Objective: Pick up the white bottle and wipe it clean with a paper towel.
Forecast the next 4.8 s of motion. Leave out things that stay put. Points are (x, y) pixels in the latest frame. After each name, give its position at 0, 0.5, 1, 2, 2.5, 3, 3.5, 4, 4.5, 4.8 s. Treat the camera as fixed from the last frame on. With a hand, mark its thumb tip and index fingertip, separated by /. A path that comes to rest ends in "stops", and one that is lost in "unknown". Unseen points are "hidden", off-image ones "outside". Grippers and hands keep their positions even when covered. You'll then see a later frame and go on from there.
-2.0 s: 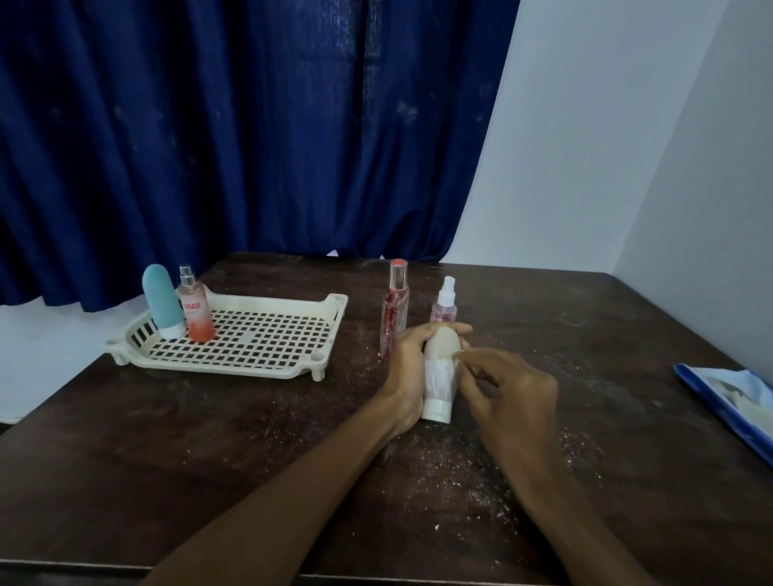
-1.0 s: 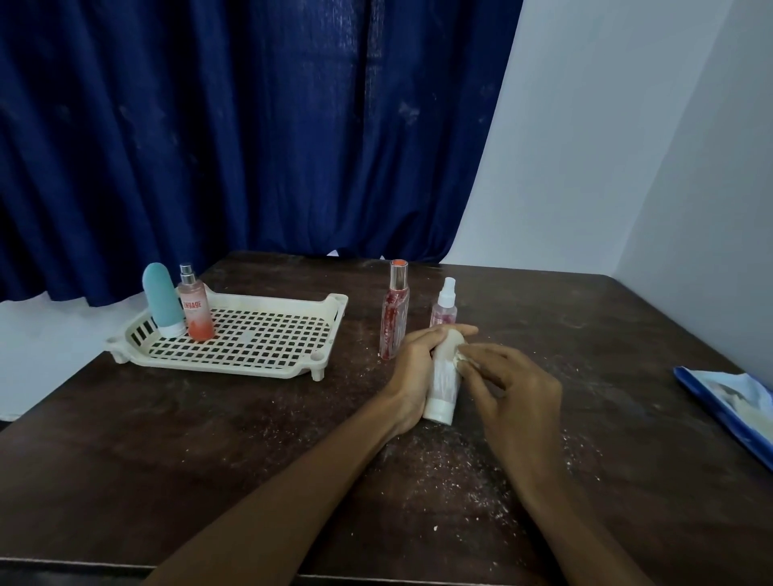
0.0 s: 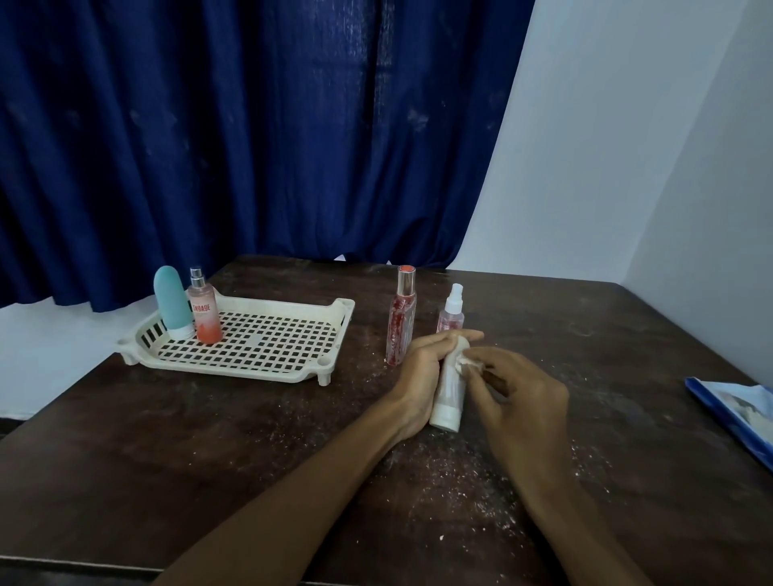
crumpled paper towel: (467, 362) (456, 365) (463, 362) (484, 368) (475, 372) (472, 373) (466, 367) (469, 375) (468, 380) (474, 380)
left hand: (455, 339)/(485, 338) (456, 340)/(484, 337) (460, 340)/(486, 337) (443, 337)/(473, 334) (440, 337)/(471, 337) (443, 340)/(474, 339) (444, 336)/(474, 340) (445, 335)/(477, 341) (445, 337)/(475, 337) (455, 340)/(478, 334)
right hand: (467, 373)/(466, 352) (460, 383)/(459, 359) (467, 380)/(468, 355) (491, 369)/(487, 350) (466, 377)/(475, 361) (473, 381)/(469, 357) (469, 383)/(466, 366) (471, 389)/(468, 370) (470, 385)/(466, 372) (474, 385)/(473, 370)

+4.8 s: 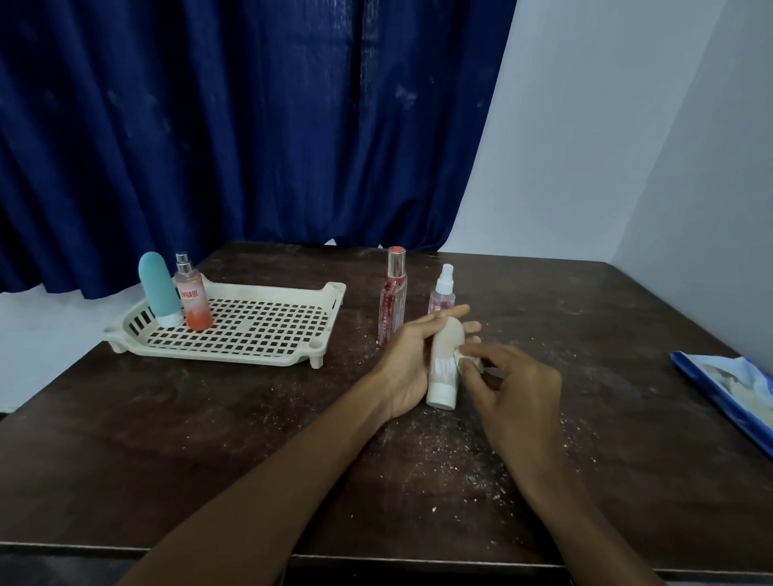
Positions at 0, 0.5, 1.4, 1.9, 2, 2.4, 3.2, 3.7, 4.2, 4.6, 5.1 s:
white squeeze bottle: (444, 362) (445, 364) (448, 363) (446, 361) (447, 361) (446, 361) (438, 358) (436, 359) (433, 353) (433, 343) (452, 348)
crumpled paper towel: (465, 358) (463, 359) (463, 358) (458, 364) (464, 369) (461, 377) (461, 379) (461, 372) (454, 366) stops
left hand: (446, 319)/(469, 313) (449, 321)/(467, 312) (455, 318)/(469, 308) (457, 320)/(466, 305) (460, 321)/(467, 305) (458, 321)/(464, 306) (436, 318)/(457, 308) (432, 316)/(459, 311) (427, 313)/(455, 305) (419, 299)/(461, 314) (451, 294)/(485, 318)
right hand: (465, 363)/(464, 348) (462, 363)/(458, 345) (462, 364)/(460, 344) (455, 375)/(454, 352) (463, 378)/(462, 354) (458, 389)/(453, 365) (459, 385)/(453, 368) (456, 372)/(452, 363) (451, 368)/(449, 350) stops

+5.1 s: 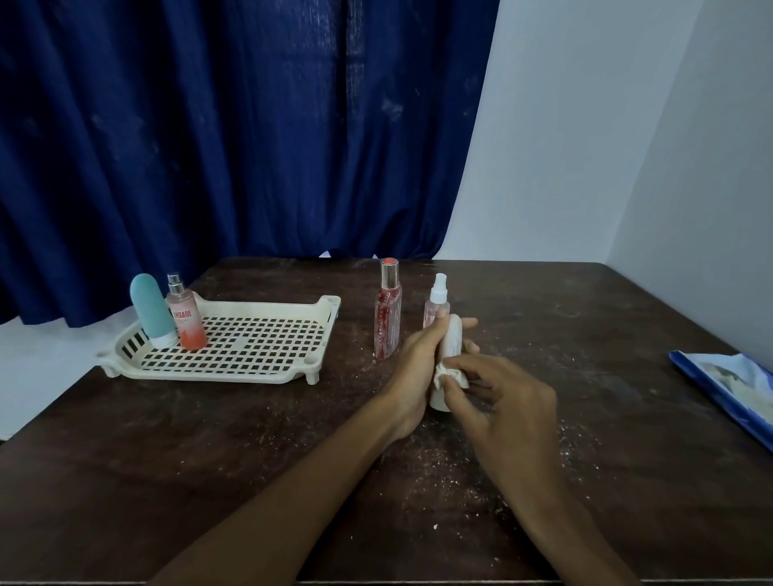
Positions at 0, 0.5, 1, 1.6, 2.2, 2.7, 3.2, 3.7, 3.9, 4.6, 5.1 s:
crumpled paper towel: (451, 376) (478, 328) (467, 321) (458, 331) (466, 329) (466, 331) (457, 330) (449, 347) (442, 346) (435, 374) (434, 382)
left hand: (445, 304)/(480, 326) (434, 302)/(477, 336) (445, 308)/(478, 346) (443, 306)/(472, 351) (440, 309)/(473, 352) (440, 306)/(476, 354) (452, 310)/(477, 337) (451, 313)/(474, 338) (445, 311)/(469, 337) (431, 304)/(470, 335) (417, 309)/(458, 333)
right hand: (445, 379)/(445, 357) (476, 327)/(475, 307) (464, 322)/(463, 303) (461, 341)/(455, 321) (471, 330)/(461, 318) (480, 334)/(465, 321) (453, 340)/(452, 318) (454, 363)/(452, 340) (447, 361)/(444, 338) (440, 388)/(432, 364) (440, 389)/(432, 371)

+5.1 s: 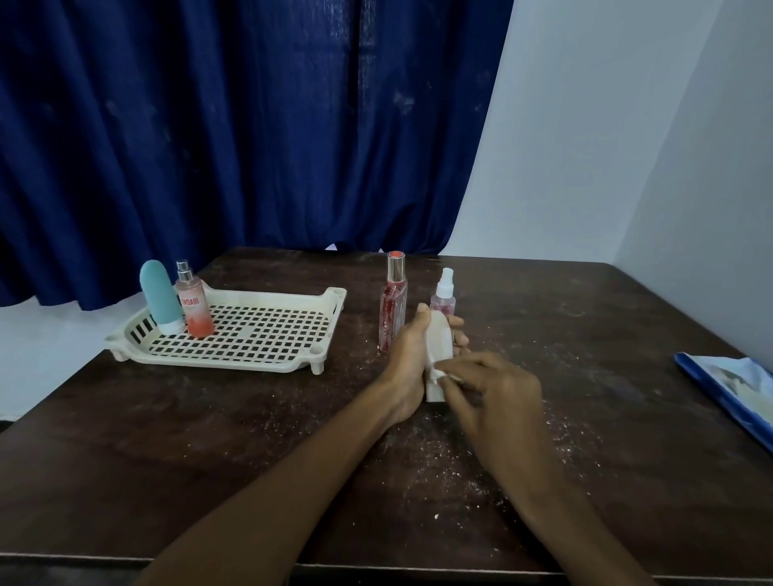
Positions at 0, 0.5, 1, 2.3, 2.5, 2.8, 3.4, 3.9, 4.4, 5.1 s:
crumpled paper towel: (438, 376) (442, 379) (451, 376) (451, 374) (464, 370) (463, 363) (457, 367) (462, 360) (448, 356) (457, 338)
left hand: (423, 303)/(464, 327) (424, 303)/(460, 329) (426, 301)/(465, 328) (428, 299)/(462, 324) (432, 300)/(465, 326) (432, 299)/(464, 325) (431, 300)/(464, 326) (429, 301)/(466, 327) (433, 300)/(466, 326) (440, 303)/(471, 323)
right hand: (445, 383)/(437, 365) (451, 390)/(442, 375) (458, 379)/(450, 364) (442, 389)/(434, 371) (455, 375)/(450, 360) (452, 365)/(459, 346) (445, 371)/(446, 357) (451, 359)/(450, 347) (435, 363)/(430, 351) (445, 341)/(459, 322)

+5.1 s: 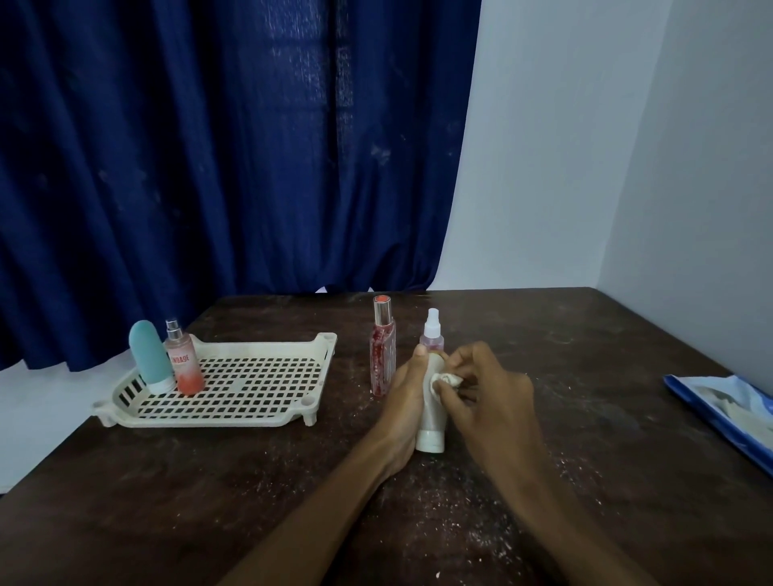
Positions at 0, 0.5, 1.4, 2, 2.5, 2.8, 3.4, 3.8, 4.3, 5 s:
white squeeze bottle: (432, 402) (429, 405) (430, 401) (427, 407) (434, 412) (430, 411) (421, 396) (421, 394) (425, 397) (320, 363)
crumpled paper towel: (446, 381) (438, 388) (450, 387) (439, 393) (449, 400) (438, 383) (428, 398) (432, 405) (472, 411) (417, 428)
left hand: (427, 345)/(459, 362) (420, 345)/(455, 365) (414, 343)/(450, 365) (413, 346)/(449, 373) (424, 348)/(453, 384) (421, 348)/(446, 381) (410, 345)/(453, 362) (406, 340)/(445, 361) (417, 346)/(432, 361) (336, 354)/(304, 330)
right hand: (434, 384)/(446, 364) (427, 393)/(433, 374) (448, 393)/(445, 368) (444, 402)/(438, 389) (456, 406)/(455, 392) (440, 390)/(441, 378) (436, 401)/(432, 380) (440, 410)/(433, 392) (479, 408)/(477, 395) (420, 425)/(416, 415)

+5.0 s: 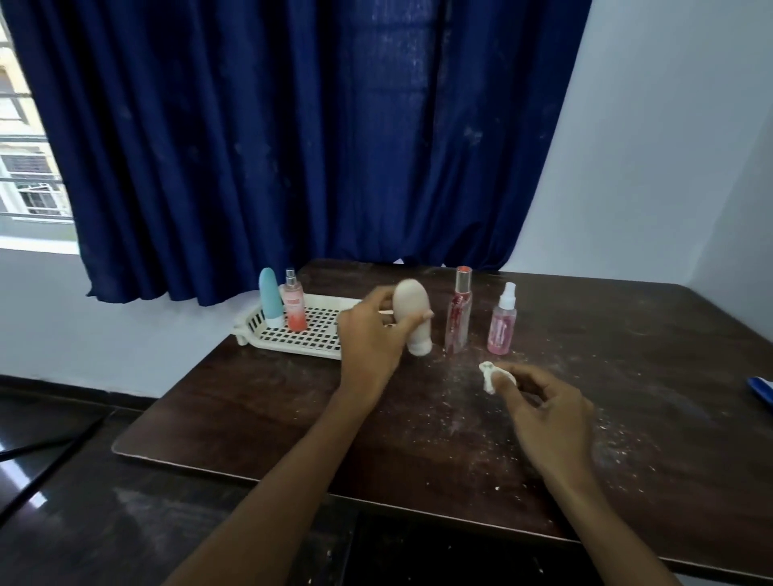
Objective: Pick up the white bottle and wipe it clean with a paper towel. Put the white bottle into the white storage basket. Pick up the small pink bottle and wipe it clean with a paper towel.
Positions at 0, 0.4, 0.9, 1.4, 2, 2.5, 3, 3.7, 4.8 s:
white squeeze bottle: (413, 314) (327, 288) (320, 302) stops
crumpled paper towel: (493, 376) (449, 369) (450, 375) (452, 374) (508, 359) (574, 353) (566, 355) (519, 360) (502, 351)
small pink spray bottle: (502, 323) (502, 323) (502, 323) (502, 323) (502, 323) (502, 323) (513, 330) (505, 374) (501, 377)
left hand: (428, 308)/(402, 286) (332, 280)/(316, 277) (322, 294)/(311, 295) (328, 306)/(312, 305) (392, 288)/(391, 279) (527, 287)/(521, 262) (515, 294)/(515, 286) (514, 320)/(528, 320) (509, 320)/(514, 314)
right hand: (495, 375)/(493, 364) (451, 371)/(449, 358) (451, 376)/(448, 365) (454, 376)/(451, 364) (515, 357)/(516, 347) (581, 351)/(577, 341) (571, 354)/(567, 343) (532, 357)/(523, 337) (508, 349)/(504, 335)

